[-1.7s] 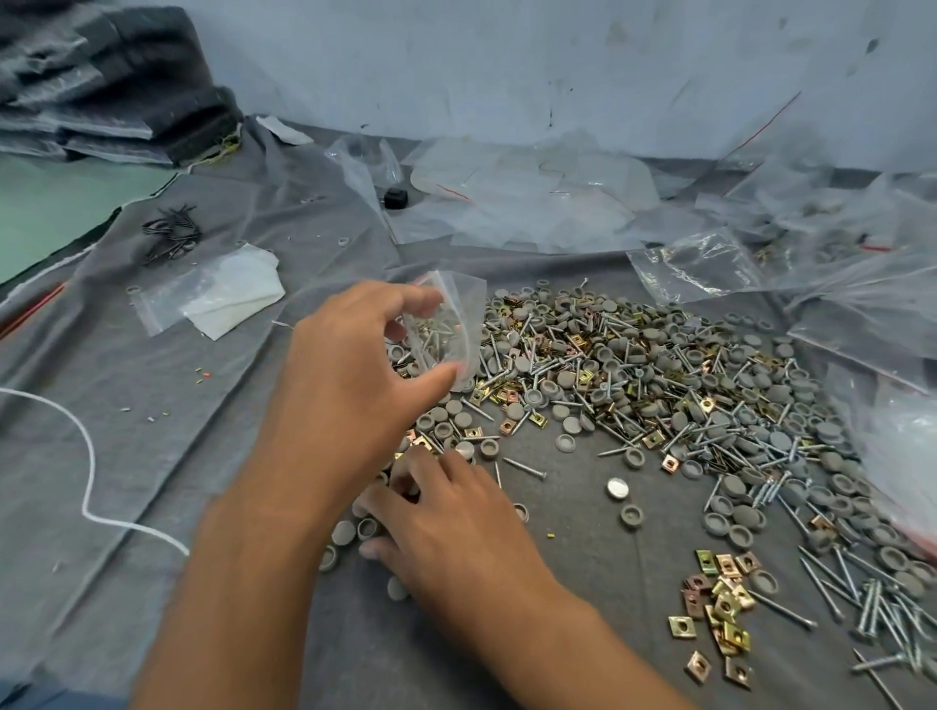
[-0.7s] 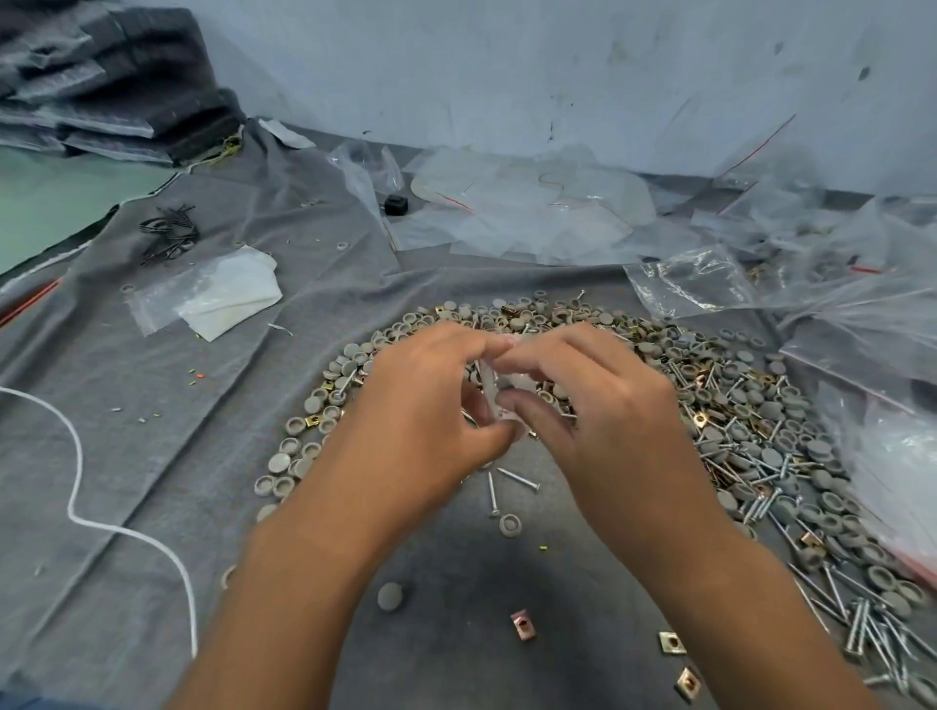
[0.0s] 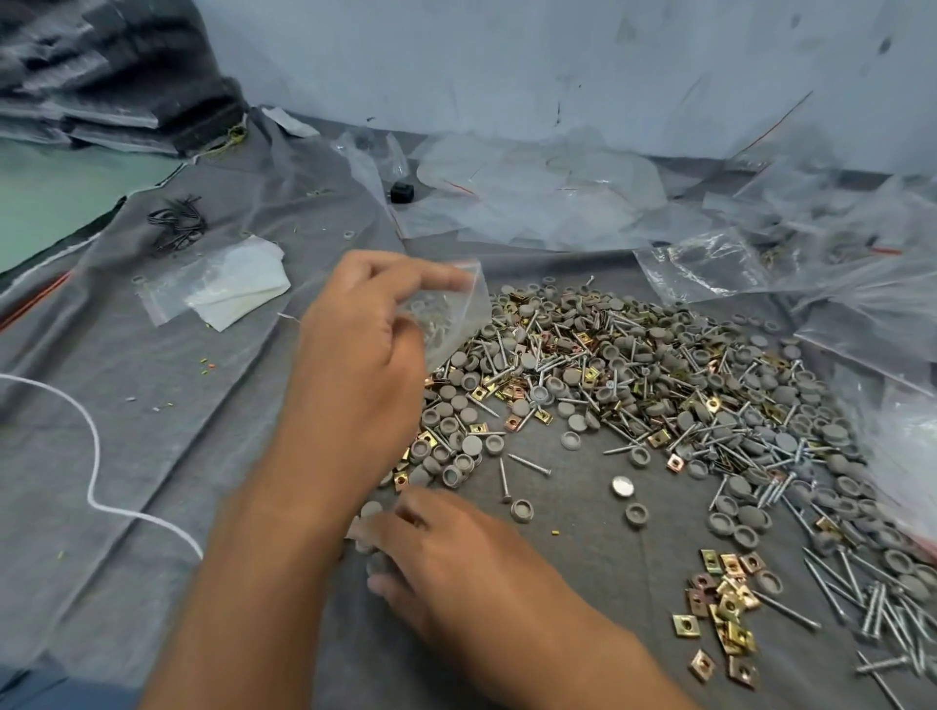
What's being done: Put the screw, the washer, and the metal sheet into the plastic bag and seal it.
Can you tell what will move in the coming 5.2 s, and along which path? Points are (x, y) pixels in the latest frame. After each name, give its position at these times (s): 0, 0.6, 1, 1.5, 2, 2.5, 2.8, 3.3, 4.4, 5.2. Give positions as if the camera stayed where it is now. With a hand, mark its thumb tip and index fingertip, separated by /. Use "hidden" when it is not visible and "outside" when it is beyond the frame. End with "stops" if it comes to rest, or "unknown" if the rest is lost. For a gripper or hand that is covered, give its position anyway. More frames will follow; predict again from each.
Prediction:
small clear zip bag: (447, 315) (499, 360) (510, 371) (558, 402) (587, 396) (635, 442) (634, 442) (643, 447) (638, 436) (642, 449)
left hand: (393, 322)/(470, 279) (450, 355)/(550, 327) (464, 359)/(575, 335) (541, 373)/(616, 348) (561, 379)/(640, 343) (615, 426)/(690, 390) (613, 429)/(683, 389) (670, 472)/(717, 414) (665, 470)/(688, 391) (673, 478)/(691, 410)
right hand: (369, 561)/(353, 517) (443, 527)/(442, 512) (478, 508)/(477, 496) (589, 386)/(591, 371) (695, 548)/(709, 541) (678, 580)/(680, 561) (688, 534)/(682, 513) (719, 427)/(714, 393) (701, 622)/(667, 563) (672, 437)/(683, 404)

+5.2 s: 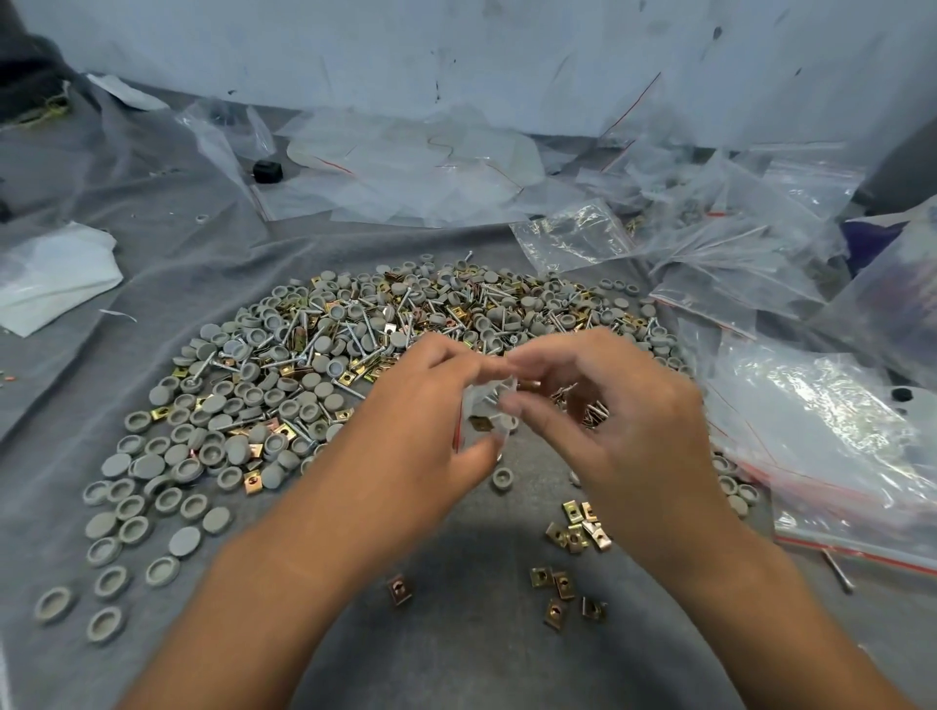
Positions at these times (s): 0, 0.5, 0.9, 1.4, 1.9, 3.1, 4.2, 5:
small clear zip bag: (488, 413) (474, 405) (478, 403) (478, 406) (474, 407) (404, 334) (416, 348) (444, 376)
left hand: (516, 438)/(531, 370) (502, 437)/(521, 354) (507, 436)/(526, 354) (506, 437)/(525, 355) (502, 436)/(520, 354) (430, 366)/(429, 282) (439, 376)/(442, 295) (476, 403)/(482, 324)
right hand: (507, 396)/(513, 363) (548, 418)/(555, 421) (559, 521)/(552, 506) (545, 475)/(544, 466) (528, 485)/(538, 474) (492, 405)/(494, 382) (493, 390)/(494, 386) (469, 362)/(470, 332)

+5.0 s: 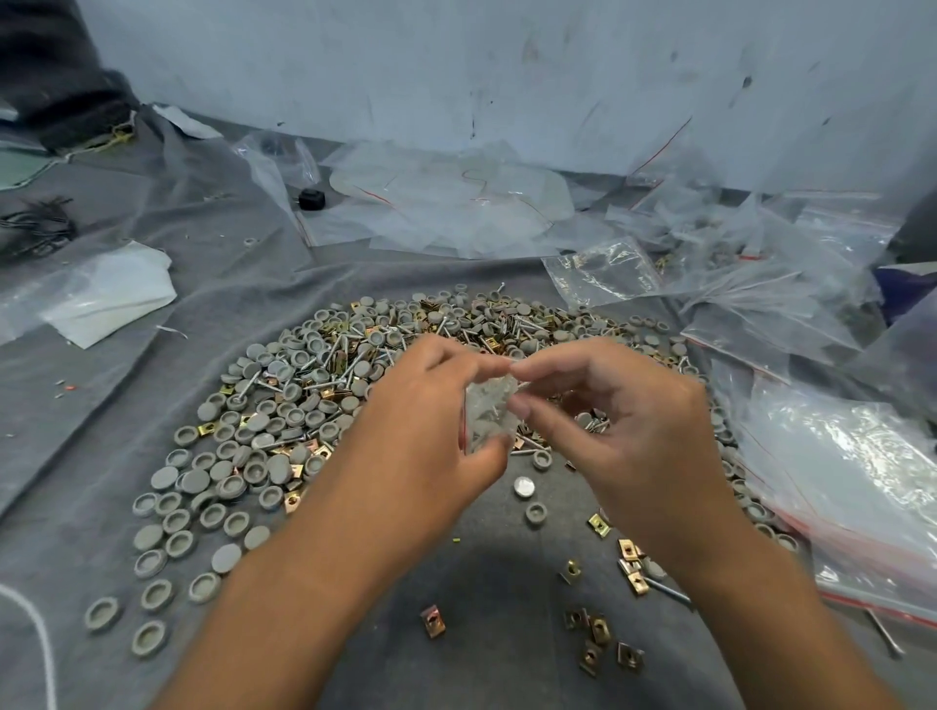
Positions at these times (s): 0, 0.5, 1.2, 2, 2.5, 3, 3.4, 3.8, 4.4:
small clear zip bag: (490, 410) (462, 391) (451, 382) (486, 414) (454, 397) (448, 382) (451, 384) (463, 390) (468, 396)
silver screw: hidden hidden (525, 469) (509, 362) hidden hidden hidden hidden hidden
silver screw: hidden hidden hidden hidden hidden hidden (522, 381) (552, 341) hidden
left hand: (522, 439)/(528, 360) (487, 420)/(492, 339) (483, 411)/(481, 326) (520, 438)/(522, 370) (480, 431)/(482, 344) (478, 406)/(479, 326) (482, 410)/(482, 329) (493, 416)/(494, 333) (505, 425)/(504, 347)
right hand: (516, 398)/(520, 370) (520, 432)/(522, 409) (524, 468)/(516, 445) (499, 378)/(489, 361) (544, 335)/(543, 337) (510, 397)/(506, 367) (520, 380)/(521, 379) (544, 345)/(547, 346) (492, 391)/(485, 383)

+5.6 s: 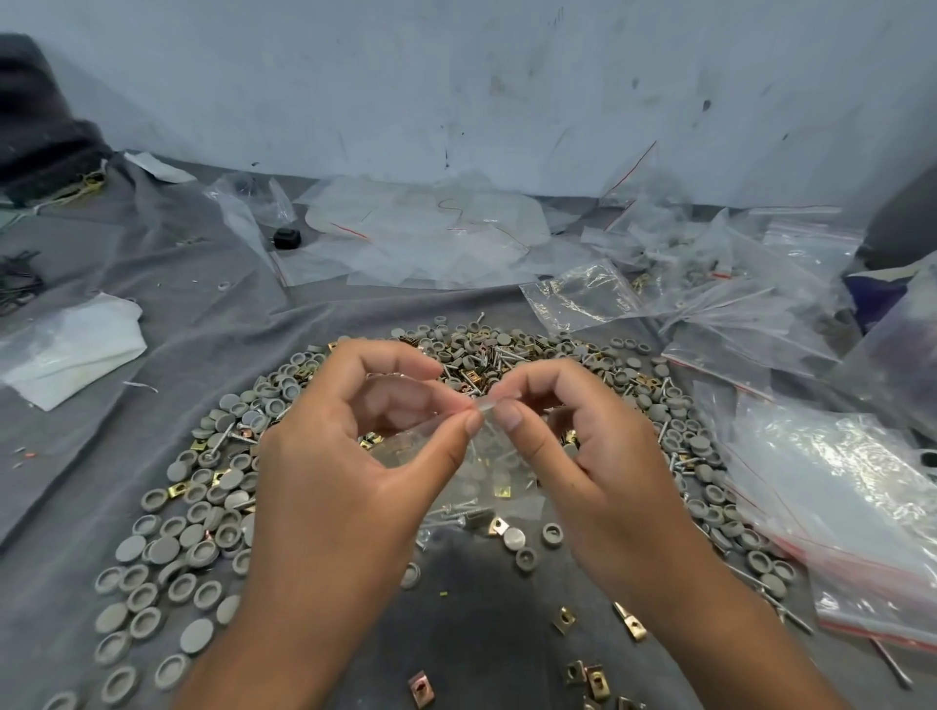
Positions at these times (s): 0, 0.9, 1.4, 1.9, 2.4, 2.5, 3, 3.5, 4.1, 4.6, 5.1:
small clear zip bag: (468, 468) (475, 453) (487, 463) (486, 476) (478, 475) (476, 475) (476, 477) (600, 358) hidden hidden hidden
left hand: (489, 411)/(435, 366) (437, 398)/(409, 377) (465, 412)/(430, 361) (493, 428)/(450, 371) (472, 421)/(443, 386) (483, 417)/(443, 399) (508, 428)/(446, 384) (436, 388)/(386, 356) (440, 386)/(397, 349) (469, 398)/(431, 355) (526, 465)/(518, 443)
right hand: (494, 399)/(481, 404) (525, 389)/(515, 399) (503, 405)/(507, 412) (491, 427)/(494, 428) (518, 423)/(514, 422) (516, 423)/(516, 426) (508, 419)/(500, 422) (643, 273)/(641, 283) (775, 378)/(775, 349) (838, 511)/(839, 518) (661, 459)/(706, 465)

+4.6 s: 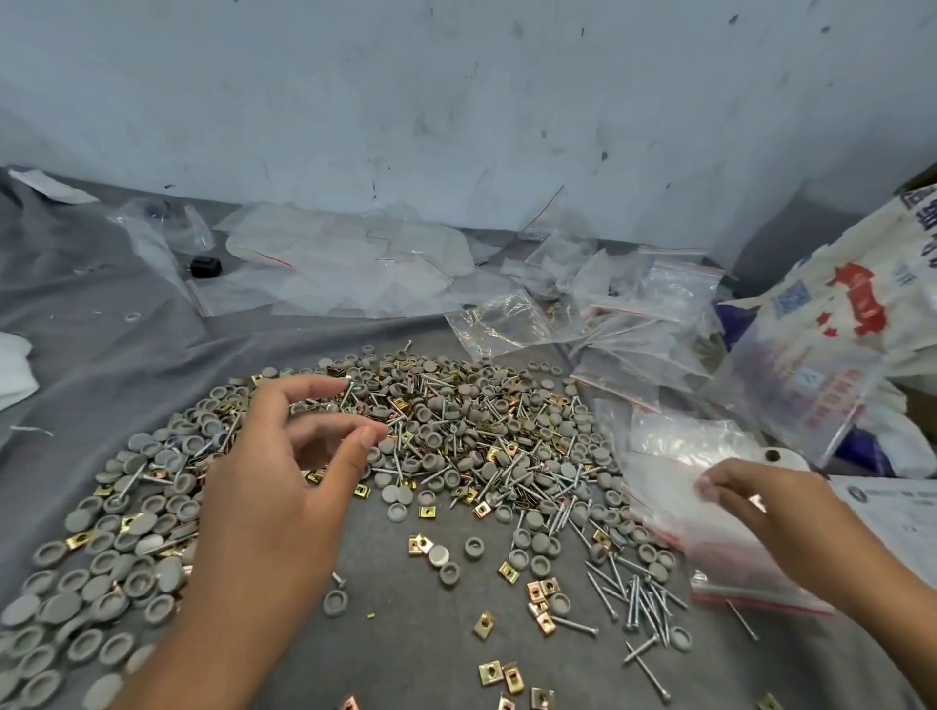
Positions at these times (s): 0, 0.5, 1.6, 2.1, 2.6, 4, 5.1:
small clear zip bag: hidden (578, 489) (445, 435) (406, 437) (388, 438) (378, 480) (358, 466)
shiny clear zip bag: hidden (605, 520) (568, 501) stops
left hand: (385, 429)/(351, 391) (442, 485)/(434, 466) (429, 494)/(441, 439) (362, 445)/(352, 467) (323, 444)/(346, 392) (394, 498)/(396, 451) (379, 492)/(361, 421)
right hand: (704, 504)/(703, 509) (562, 471)/(597, 473) (409, 493)/(431, 486) (441, 460)/(438, 478) (390, 472)/(391, 494) (372, 497)/(368, 458) (455, 472)/(455, 475)

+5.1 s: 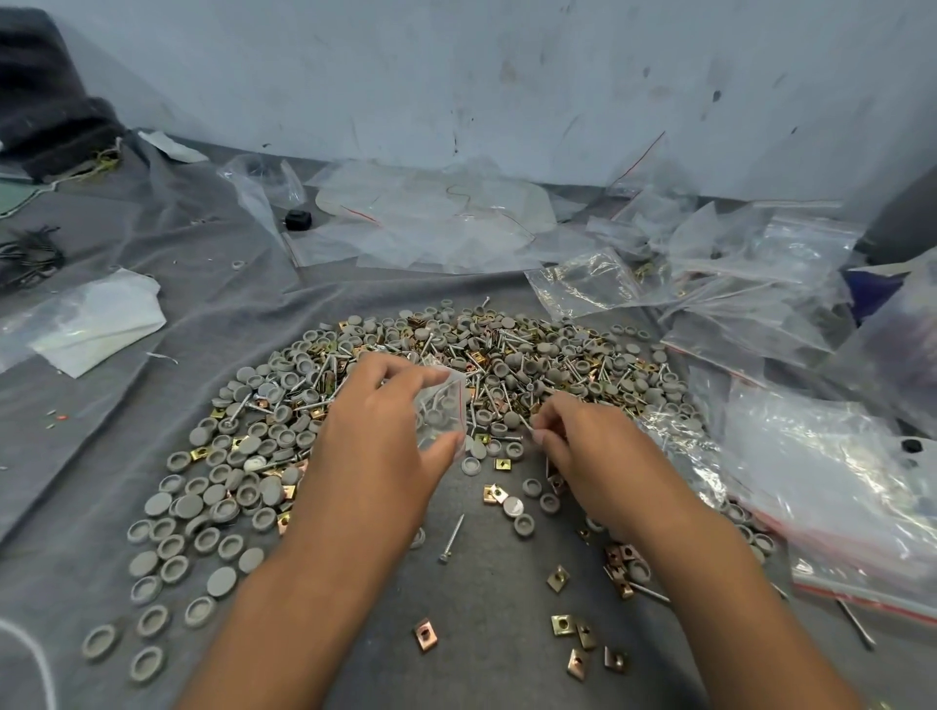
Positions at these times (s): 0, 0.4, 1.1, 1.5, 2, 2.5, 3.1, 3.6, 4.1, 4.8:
small clear zip bag: (441, 410) (442, 411) (454, 422) (456, 424) (464, 434) (464, 437) (463, 422) (462, 442) (461, 424) (459, 447)
gray round cap washer: (531, 487) (531, 487) (528, 484) (517, 495) (489, 416) hidden hidden hidden hidden hidden
pair of brass metal clips: (495, 495) (495, 495) (495, 495) (495, 495) (495, 495) (495, 495) (495, 495) (495, 495) (495, 494) (464, 431)
left hand: (460, 437)/(445, 366) (462, 436)/(450, 364) (476, 444)/(466, 370) (476, 437)/(472, 369) (484, 447)/(483, 382) (487, 449)/(486, 383) (478, 440)/(478, 371) (475, 448)/(482, 401) (481, 446)/(477, 373) (484, 460)/(487, 424)
right hand: (533, 428)/(534, 431) (502, 446)/(515, 437) (519, 479)/(517, 474) (510, 495)/(516, 489) (485, 426)/(492, 415) (477, 428)/(482, 421) (490, 530)/(488, 501) (465, 431)/(464, 411) (479, 514)/(483, 479) (458, 437)/(467, 424)

